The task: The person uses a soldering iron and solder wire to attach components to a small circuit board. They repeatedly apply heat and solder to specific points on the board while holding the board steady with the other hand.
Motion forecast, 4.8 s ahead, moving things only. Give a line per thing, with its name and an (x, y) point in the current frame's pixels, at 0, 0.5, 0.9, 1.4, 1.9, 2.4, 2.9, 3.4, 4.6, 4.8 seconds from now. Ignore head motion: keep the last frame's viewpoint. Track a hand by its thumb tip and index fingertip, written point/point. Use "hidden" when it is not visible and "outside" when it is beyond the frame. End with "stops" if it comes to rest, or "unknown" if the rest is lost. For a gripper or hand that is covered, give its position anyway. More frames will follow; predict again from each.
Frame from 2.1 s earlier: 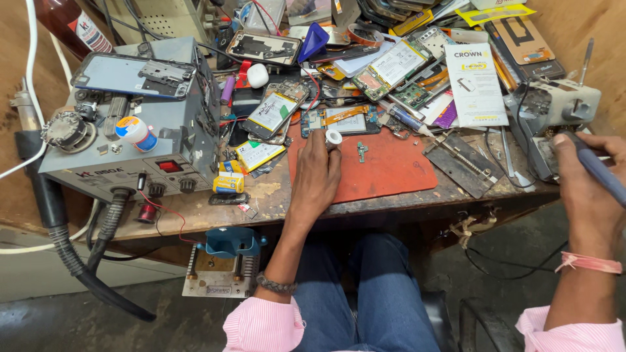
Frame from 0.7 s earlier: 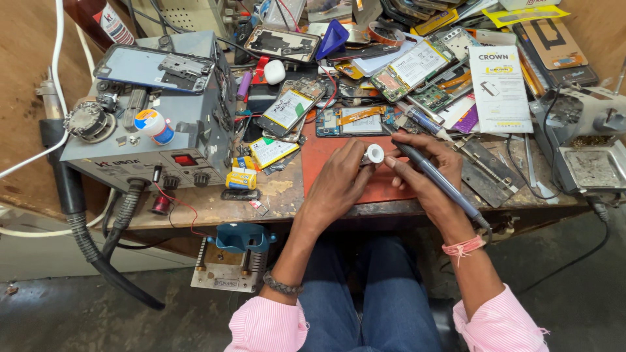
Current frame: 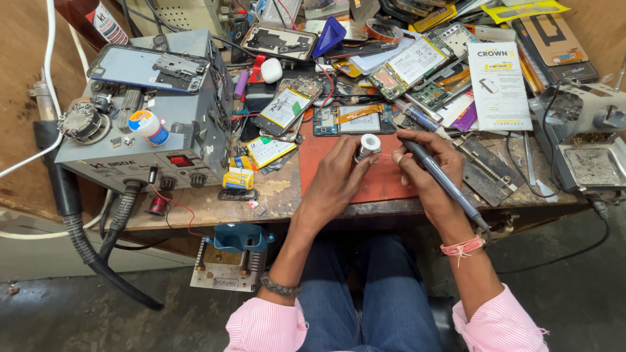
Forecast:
white spool of solder wire: (367, 147) (354, 141) (357, 142) (364, 146) (363, 142) (361, 148) (368, 147) (377, 155) (359, 134) (353, 137)
left hand: (375, 156)/(368, 141) (363, 149)/(356, 129) (359, 150)/(356, 130) (366, 155)/(362, 138) (365, 154)/(368, 138) (364, 157)/(368, 145) (370, 159)/(371, 134) (374, 167)/(374, 151) (360, 146)/(356, 134) (356, 149)/(350, 137)
right hand: (397, 156)/(400, 134) (409, 152)/(411, 130) (411, 148)/(415, 128) (386, 161)/(393, 134) (397, 149)/(409, 125) (390, 157)/(397, 130) (404, 146)/(416, 124) (406, 147)/(418, 126) (412, 147)/(419, 139) (408, 148)/(417, 144)

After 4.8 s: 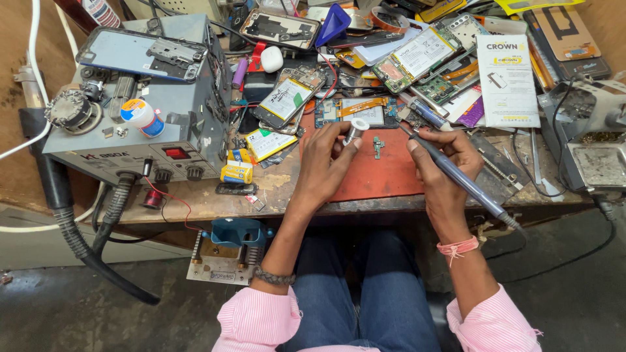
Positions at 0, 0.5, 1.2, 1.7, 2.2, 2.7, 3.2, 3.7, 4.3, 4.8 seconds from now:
blue-grey soldering iron: (455, 172) (456, 176) (447, 174) (446, 174) (453, 178) (453, 178) (454, 176) (468, 163) (464, 166) (457, 166)
white spool of solder wire: (355, 130) (356, 131) (371, 143) (369, 140) (361, 136) stops
left hand: (359, 142)/(352, 130) (359, 142)/(351, 127) (374, 159)/(372, 143) (372, 156)/(368, 142) (365, 149)/(361, 129) stops
right hand: (412, 142)/(422, 138) (410, 145)/(412, 135) (393, 152)/(401, 134) (395, 149)/(401, 132) (410, 153)/(415, 151) (403, 155)/(409, 159) (402, 154)/(408, 159) (416, 138)/(415, 152) (411, 142)/(414, 140) (404, 149)/(408, 140)

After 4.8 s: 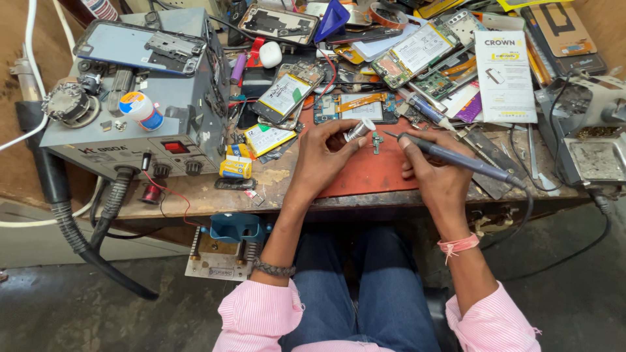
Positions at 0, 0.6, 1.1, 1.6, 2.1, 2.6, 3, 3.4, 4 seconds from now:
right hand: (405, 141)/(409, 133) (400, 148)/(403, 146) stops

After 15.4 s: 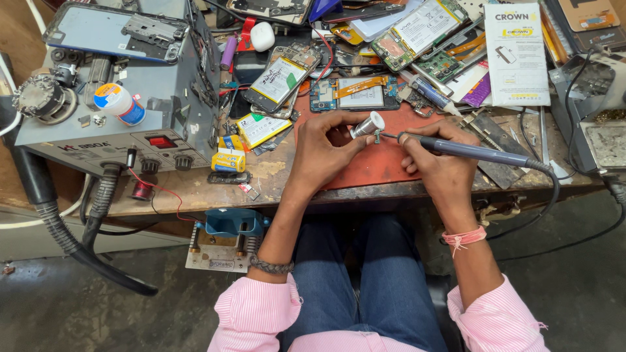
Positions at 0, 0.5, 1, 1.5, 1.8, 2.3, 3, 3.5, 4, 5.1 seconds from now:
blue-grey soldering iron: (465, 150) (465, 150) (467, 150) (488, 159) outside outside outside (575, 210) (455, 167) (455, 167)
right hand: (406, 135)/(408, 135) (406, 135)/(407, 136) (408, 133)/(411, 134) (436, 131)/(440, 124) (591, 145)/(599, 136) (625, 151)/outside (613, 138)/(623, 131) (504, 163)/(512, 155) (401, 143)/(408, 139) (400, 144)/(407, 143)

